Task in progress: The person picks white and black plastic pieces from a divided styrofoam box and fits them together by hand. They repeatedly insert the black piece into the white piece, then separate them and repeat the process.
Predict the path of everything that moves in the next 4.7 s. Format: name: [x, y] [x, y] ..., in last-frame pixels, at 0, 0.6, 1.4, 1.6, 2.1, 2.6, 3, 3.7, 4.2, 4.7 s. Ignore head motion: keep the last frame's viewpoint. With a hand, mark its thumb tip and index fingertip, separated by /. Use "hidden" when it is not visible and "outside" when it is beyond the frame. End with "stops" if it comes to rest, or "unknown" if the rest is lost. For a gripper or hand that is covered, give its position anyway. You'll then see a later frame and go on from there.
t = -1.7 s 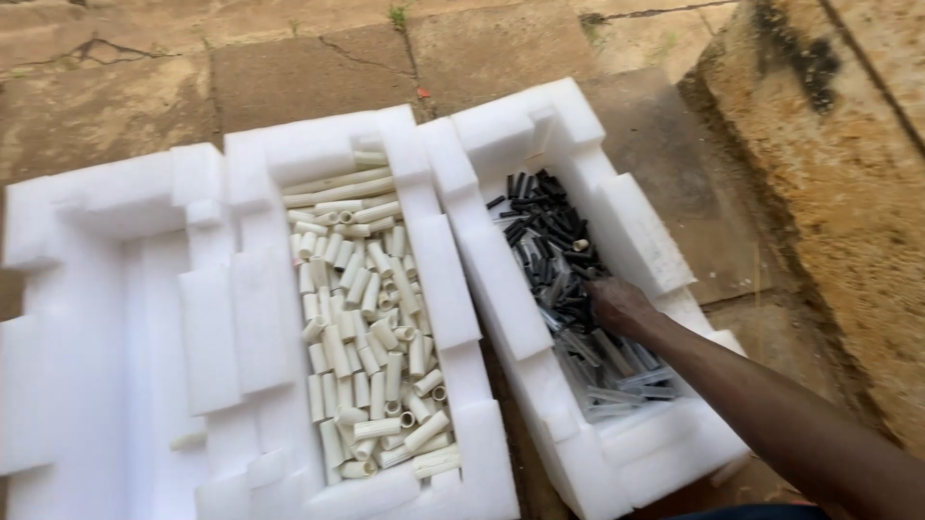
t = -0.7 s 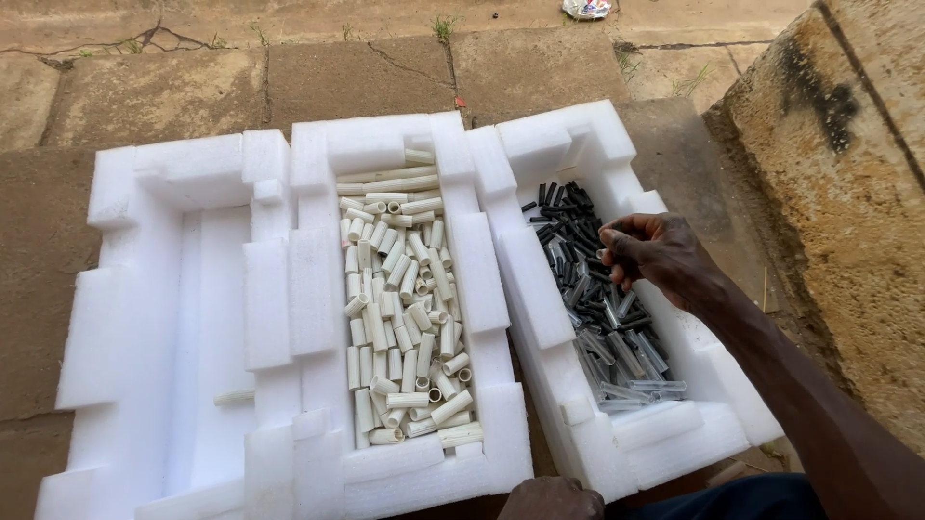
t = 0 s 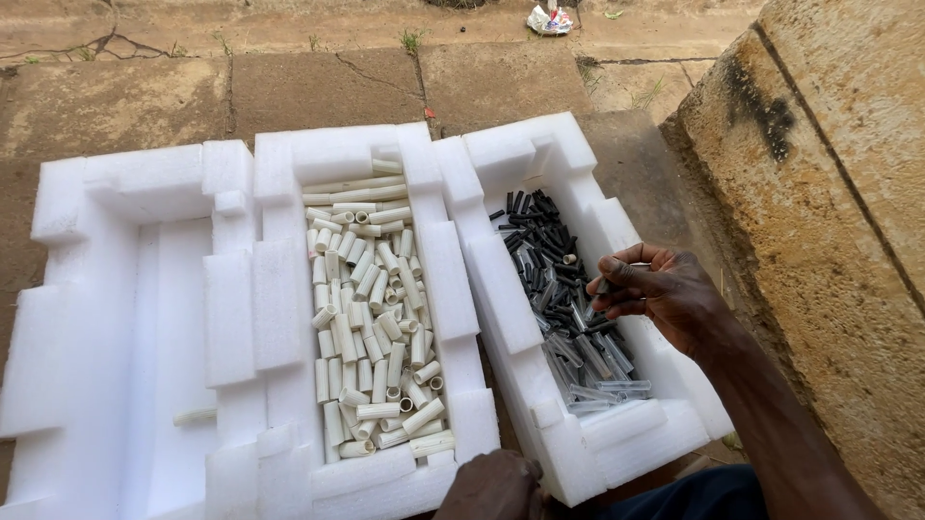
white ribbed plastic tube: [377, 412] hidden hidden [407, 378] [453, 365] [459, 365] [461, 352] [468, 351] [466, 359] [467, 345]
bunch of small black plastic tubes: [603, 289] [529, 333] [566, 285] [599, 262] [579, 267] [562, 271] [549, 274] [474, 323] [459, 322] [474, 327]
left hand: [540, 499]/[529, 494] [405, 405]/[417, 401] [367, 418]/[377, 413] [420, 386]/[397, 397] [450, 353]/[480, 338] [460, 368]/[466, 324] [458, 347]/[455, 315] [468, 343]/[461, 288] [456, 327]/[466, 301] [471, 346]/[469, 312]
right hand: [604, 263]/[605, 274] [524, 306]/[536, 320] [563, 261]/[562, 269] [607, 238]/[602, 242] [585, 312]/[571, 312] [565, 317]/[565, 311] [534, 253]/[526, 255] [477, 332]/[464, 320] [473, 334]/[449, 304] [476, 349]/[460, 314]

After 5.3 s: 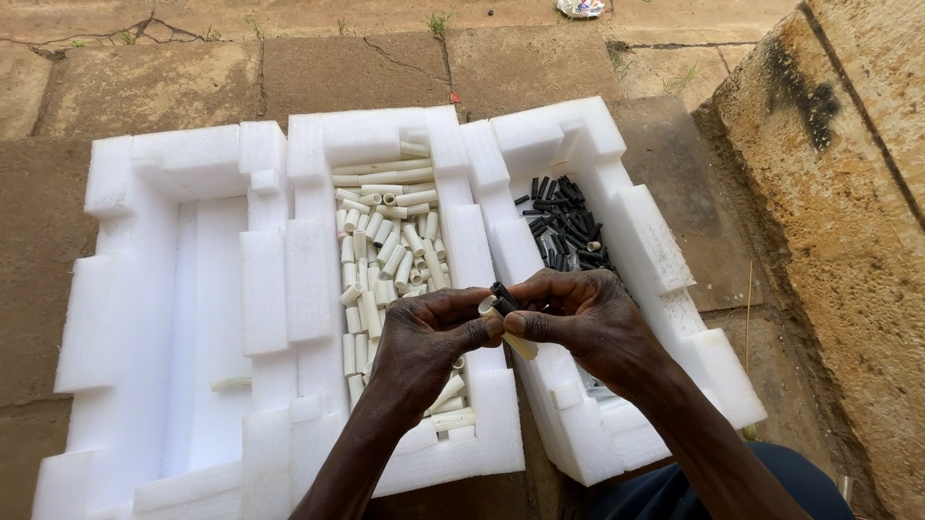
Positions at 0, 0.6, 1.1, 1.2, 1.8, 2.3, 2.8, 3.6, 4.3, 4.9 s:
white ribbed plastic tube: [509, 329] [491, 312] [478, 304] [477, 304] [456, 288] [452, 337] [449, 335] [451, 344] [450, 331] [450, 352]
left hand: [510, 323]/[499, 290] [478, 298]/[482, 284] [463, 292]/[468, 272] [463, 292]/[467, 272] [429, 271]/[446, 267] [485, 297]/[494, 286] [485, 304]/[488, 296] [476, 312]/[499, 298] [478, 307]/[488, 308] [466, 309]/[470, 332]
right hand: [504, 322]/[497, 299] [510, 314]/[506, 294] [505, 328]/[502, 300] [503, 328]/[500, 300] [519, 298]/[489, 300] [515, 301]/[492, 305] [512, 290]/[491, 303] [510, 299]/[509, 319] [507, 302]/[490, 306] [504, 308]/[497, 285]

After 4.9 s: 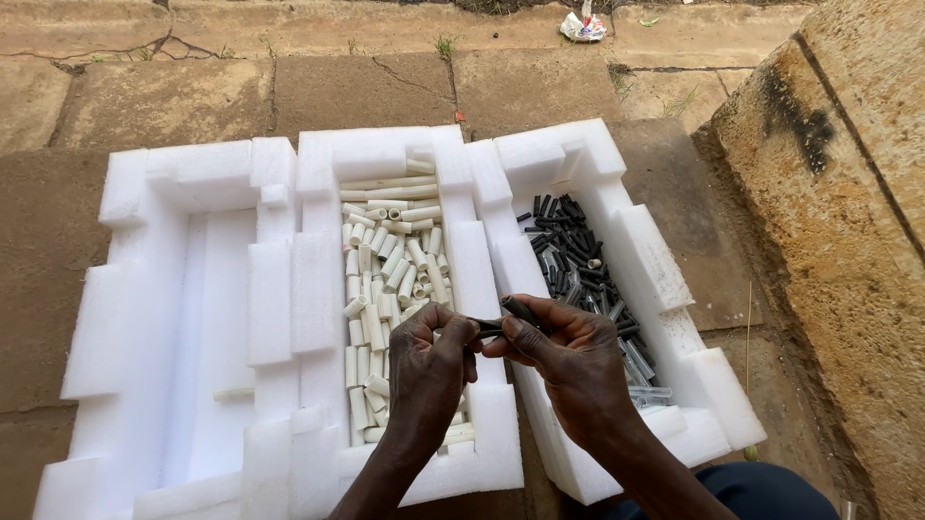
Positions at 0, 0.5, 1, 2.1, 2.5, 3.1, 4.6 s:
white ribbed plastic tube: [454, 365] [453, 381] [451, 346] [451, 349] [448, 352] [446, 351] [470, 404]
bunch of small black plastic tubes: [502, 321] [502, 322] [508, 320] [507, 339] [507, 343] [504, 348] [512, 324]
left hand: [470, 323]/[473, 345] [479, 333]/[488, 329] [493, 328]/[487, 343] [496, 340]/[486, 352] [496, 337]/[484, 357] [498, 338]/[481, 359] [498, 324]/[508, 312]
right hand: [507, 322]/[501, 300] [504, 324]/[498, 302] [518, 303]/[502, 297] [526, 333]/[519, 329] [516, 344]/[510, 333] [509, 335]/[500, 359] [526, 311]/[502, 309]

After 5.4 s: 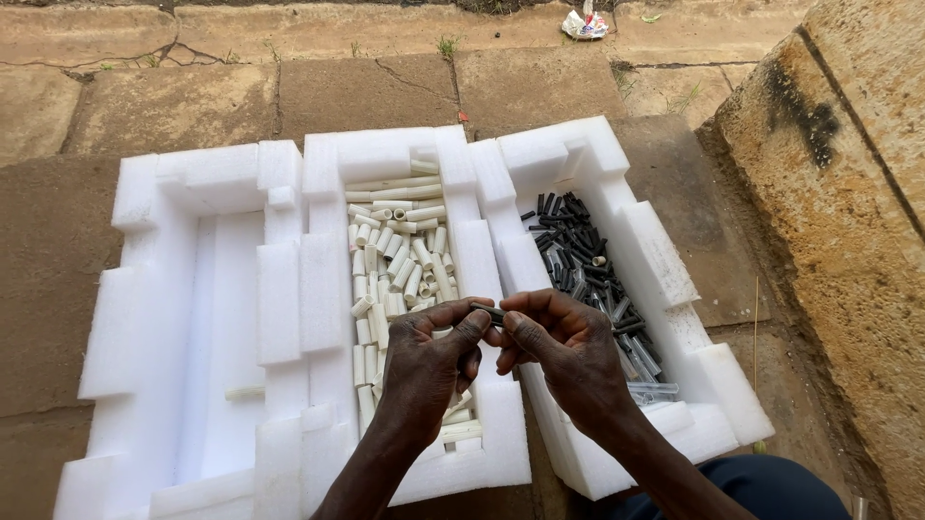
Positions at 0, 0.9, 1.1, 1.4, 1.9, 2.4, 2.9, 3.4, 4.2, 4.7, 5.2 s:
white ribbed plastic tube: hidden [432, 321] [438, 319] [449, 316] [461, 309] [474, 340] [481, 343] [471, 339] [480, 350] [500, 327] [498, 326]
bunch of small black plastic tubes: [491, 315] [468, 341] [466, 339] [478, 330] [500, 320] [500, 330] [499, 326] [497, 323] [503, 340] hidden hidden
left hand: [488, 314]/[501, 303] [424, 291]/[427, 280] [431, 290]/[430, 276] [439, 288]/[444, 274] [459, 280]/[467, 290] [495, 304]/[506, 341] [494, 304]/[520, 317] [482, 299]/[487, 330] [495, 310]/[494, 346] [527, 316]/[520, 310] [523, 320]/[519, 305]
right hand: [506, 319]/[499, 311] [474, 356]/[480, 348] [474, 354]/[477, 347] [487, 339]/[493, 339] [502, 333]/[498, 314] [509, 326]/[504, 324] [502, 323]/[492, 321] [508, 324]/[496, 305] [508, 345]/[505, 337] [522, 311]/[515, 310] [519, 316]/[508, 311]

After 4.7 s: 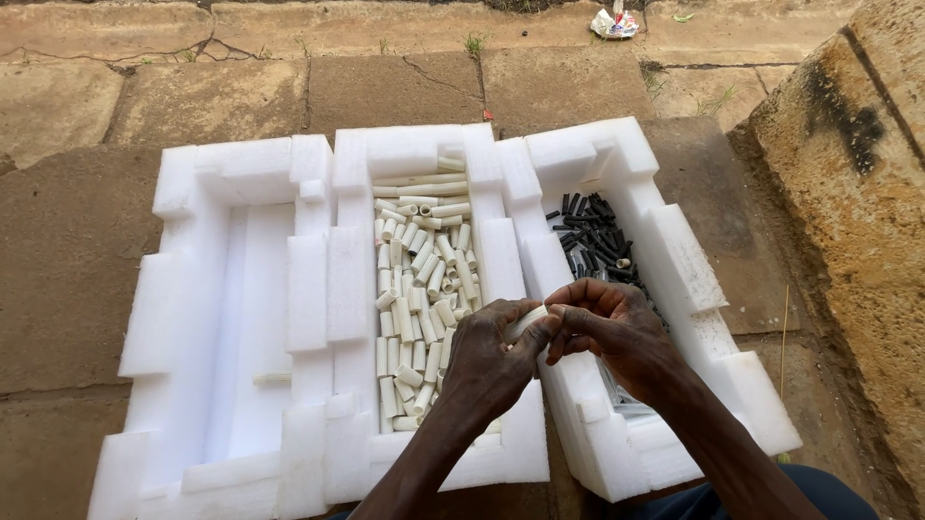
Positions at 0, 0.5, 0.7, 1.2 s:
white ribbed plastic tube: [528, 324] [526, 322] [525, 321] [468, 276]
left hand: [556, 313]/[548, 307] [551, 317]/[547, 302] [545, 319]/[543, 299] [482, 282]/[476, 253]
right hand: [550, 308]/[542, 307] [547, 313]/[536, 308] [549, 313]/[536, 305] [540, 299]/[525, 287]

